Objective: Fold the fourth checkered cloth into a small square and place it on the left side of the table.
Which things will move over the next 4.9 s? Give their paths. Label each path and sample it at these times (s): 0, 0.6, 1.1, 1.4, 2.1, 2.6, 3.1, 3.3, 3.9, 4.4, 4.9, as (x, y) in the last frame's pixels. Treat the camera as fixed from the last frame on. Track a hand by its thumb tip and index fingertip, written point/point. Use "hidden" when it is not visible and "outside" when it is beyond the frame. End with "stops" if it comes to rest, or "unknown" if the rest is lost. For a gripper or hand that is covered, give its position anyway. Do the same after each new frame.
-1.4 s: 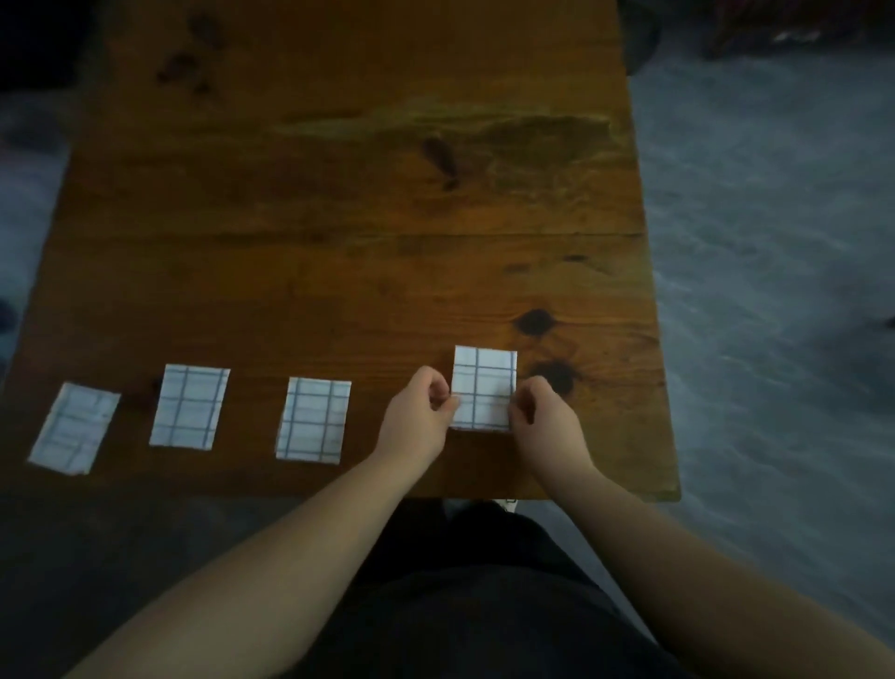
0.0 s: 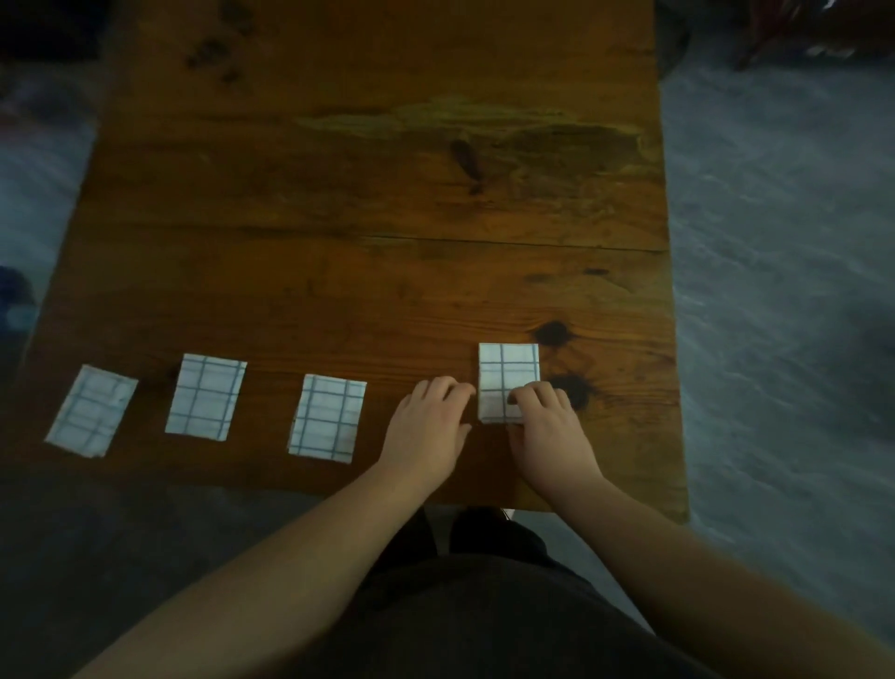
folded white checkered cloth: (327, 417) (314, 418) (348, 397) (387, 378) (379, 372) stops
folded white checkered cloth: (206, 396) (206, 396) (206, 396) (206, 396) (206, 396) (206, 396) (206, 396) (206, 396) (208, 390) (251, 365) (260, 367)
left hand: (470, 416)/(475, 379) (294, 458)/(300, 422) (324, 430)/(336, 399) (361, 408)/(373, 379) (349, 403)/(364, 374) (344, 403)/(360, 375) (273, 391)/(278, 360) (202, 401)/(210, 376) (171, 417)/(186, 375) (218, 392)/(233, 357) (228, 395)/(243, 364)
right hand: (515, 421)/(509, 396) (328, 464)/(332, 425) (363, 433)/(365, 406) (400, 414)/(403, 388) (396, 408)/(394, 380) (390, 410)/(391, 377) (304, 412)/(305, 378) (244, 409)/(249, 375) (206, 426)/(213, 388) (254, 397)/(262, 367) (266, 399)/(273, 370)

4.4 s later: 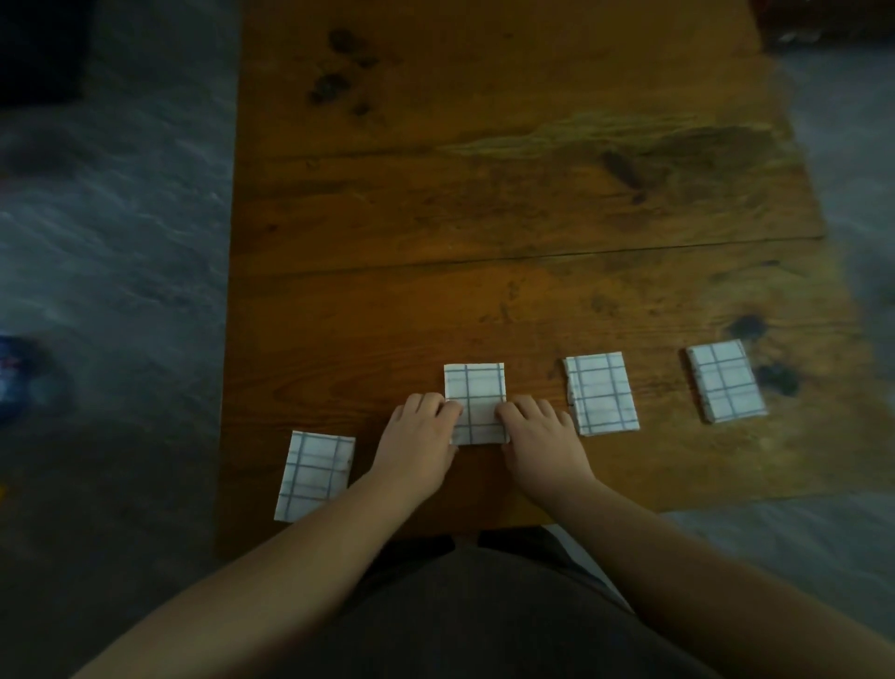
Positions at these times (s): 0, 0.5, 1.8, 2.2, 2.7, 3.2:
folded white checkered cloth: (315, 477) (315, 477) (328, 465) (369, 418) stops
left hand: (458, 437)/(463, 398) (471, 438)/(475, 404) (307, 503)/(305, 461) (345, 454)/(352, 413) stops
right hand: (501, 435)/(493, 404) (514, 435)/(505, 405) (343, 515)/(334, 458) (393, 453)/(383, 408) (385, 450)/(378, 410) (392, 454)/(388, 410)

